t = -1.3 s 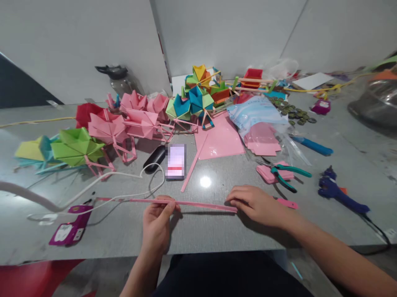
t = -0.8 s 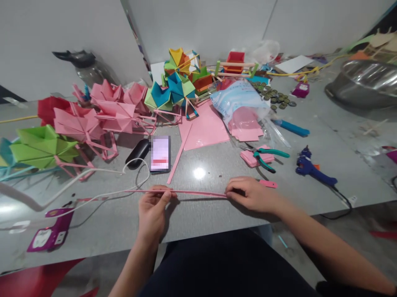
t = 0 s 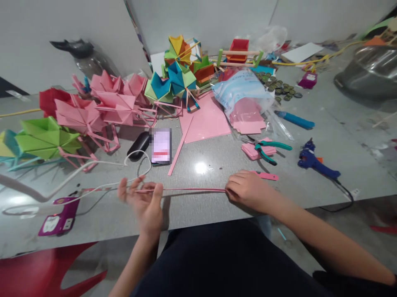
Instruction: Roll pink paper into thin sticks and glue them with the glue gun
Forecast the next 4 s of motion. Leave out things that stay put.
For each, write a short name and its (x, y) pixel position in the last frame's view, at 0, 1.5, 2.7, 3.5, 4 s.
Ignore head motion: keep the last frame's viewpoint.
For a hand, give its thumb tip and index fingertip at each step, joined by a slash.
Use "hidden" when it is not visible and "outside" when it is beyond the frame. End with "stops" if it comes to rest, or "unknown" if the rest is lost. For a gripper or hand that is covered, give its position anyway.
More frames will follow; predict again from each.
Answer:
pink folded paper stick: (185, 190) (197, 191) (197, 183) (180, 174) (178, 175)
left hand: (160, 184)/(127, 177) (199, 196)/(213, 192) (203, 186)/(210, 185) (188, 179)/(193, 183) (187, 176)/(193, 172)
right hand: (229, 189)/(231, 194) (233, 192)/(229, 193) (222, 174)/(227, 179) (220, 170)/(223, 173) (208, 171)/(211, 178)

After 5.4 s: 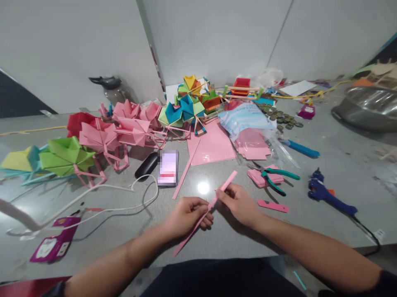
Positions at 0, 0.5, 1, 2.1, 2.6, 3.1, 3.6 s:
left hand: (212, 206)/(210, 212) (213, 204)/(210, 215) (212, 203)/(207, 211) (212, 209)/(206, 218) (208, 213)/(207, 217) (209, 204)/(201, 218) (206, 205)/(205, 214)
right hand: (214, 188)/(222, 198) (208, 198)/(216, 211) (208, 198)/(216, 208) (212, 192)/(219, 202) (215, 190)/(222, 203) (211, 193)/(219, 204) (213, 189)/(221, 202)

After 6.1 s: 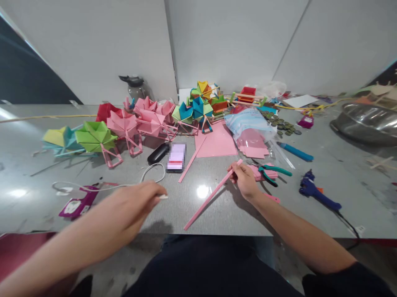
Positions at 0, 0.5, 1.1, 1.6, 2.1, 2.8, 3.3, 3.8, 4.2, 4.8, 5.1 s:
pink folded paper stick: (213, 196) (194, 177) (187, 173) (188, 173) (188, 174) (189, 175) (186, 167) (195, 161) (206, 173) (205, 161) (221, 168)
white charging cable: (140, 181) (132, 181) (133, 178) (133, 179) (133, 179) (137, 179) (139, 168) (127, 168) (127, 157) stops
left hand: (138, 217)/(142, 211) (170, 177)/(168, 181) (171, 175)/(169, 179) (170, 176)/(168, 179) (170, 175)/(169, 179) (174, 172)/(172, 179) (158, 175)/(153, 177) (128, 170)/(127, 183) (138, 155)/(133, 154) (204, 166)/(200, 166) (203, 167)/(200, 168)
right hand: (231, 162)/(228, 172) (204, 145)/(205, 156) (183, 140)/(186, 148) (183, 141)/(185, 148) (181, 141)/(186, 149) (183, 141)/(186, 149) (186, 136)/(187, 144) (189, 115)/(191, 133) (226, 143)/(224, 151) (241, 149)/(239, 156) (223, 172)/(223, 170)

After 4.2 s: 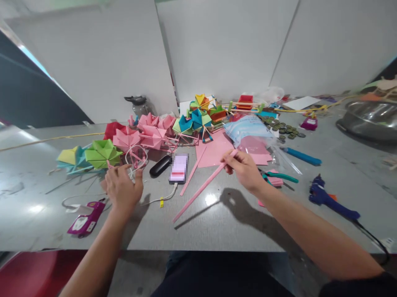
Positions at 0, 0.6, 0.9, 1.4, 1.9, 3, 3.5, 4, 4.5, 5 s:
pink folded paper stick: (205, 185) (205, 172) (220, 179) (221, 182) (223, 182) (225, 188) (226, 189) (225, 192) (224, 194) (226, 200)
left hand: (140, 169)/(137, 169) (202, 178)/(199, 178) (203, 179)/(200, 179) (205, 178)/(204, 182) (205, 182)/(205, 189) (208, 187)/(206, 191) (211, 194)/(209, 199) (214, 200)/(209, 203) (208, 193)/(207, 199) (212, 193)/(210, 198)
right hand: (222, 154)/(222, 162) (240, 158)/(240, 165) (222, 183)/(222, 181) (219, 184)/(220, 184) (222, 183)/(222, 185) (213, 192)/(212, 191) (213, 197)/(212, 196) (211, 205)/(211, 201) (211, 203)/(210, 202) (210, 206)/(212, 204)

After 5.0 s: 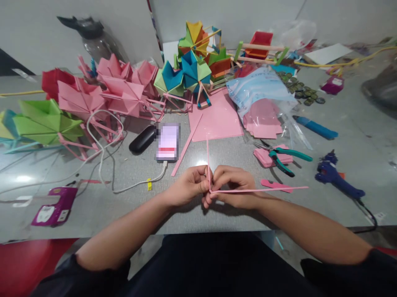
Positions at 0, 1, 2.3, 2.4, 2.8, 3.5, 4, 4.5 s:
pink folded paper stick: (231, 191) (230, 189) (225, 173) (221, 176) (217, 181) (214, 187) (213, 179) (209, 177)
left hand: (213, 184)/(209, 185) (216, 177)/(210, 186) (195, 172)/(208, 172) (206, 178)/(210, 176) (210, 181)/(210, 183) (216, 188)/(212, 188) (213, 178)/(211, 181) (200, 167)/(203, 164)
right hand: (209, 198)/(212, 196) (209, 195)/(211, 197) (221, 178)/(225, 177) (219, 179)/(223, 180) (213, 185)/(216, 186) (219, 184)/(218, 182) (217, 173)/(215, 179) (211, 182)/(211, 185)

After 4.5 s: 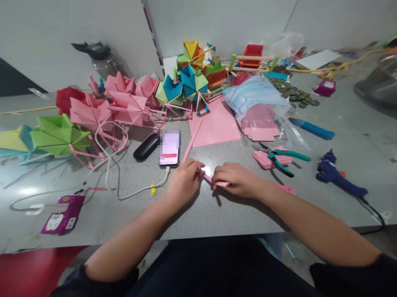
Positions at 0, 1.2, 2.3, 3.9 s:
pink folded paper stick: (211, 181) (208, 172) (209, 171) hidden
dark blue glue gun: (337, 178) (337, 178) (337, 178) (362, 167)
left hand: (201, 171)/(204, 168) (206, 168)/(214, 164) (214, 175)/(216, 170) unknown
right hand: (213, 185)/(213, 189) (206, 185)/(208, 185) (207, 181)/(208, 186) (354, 176)/(347, 176)

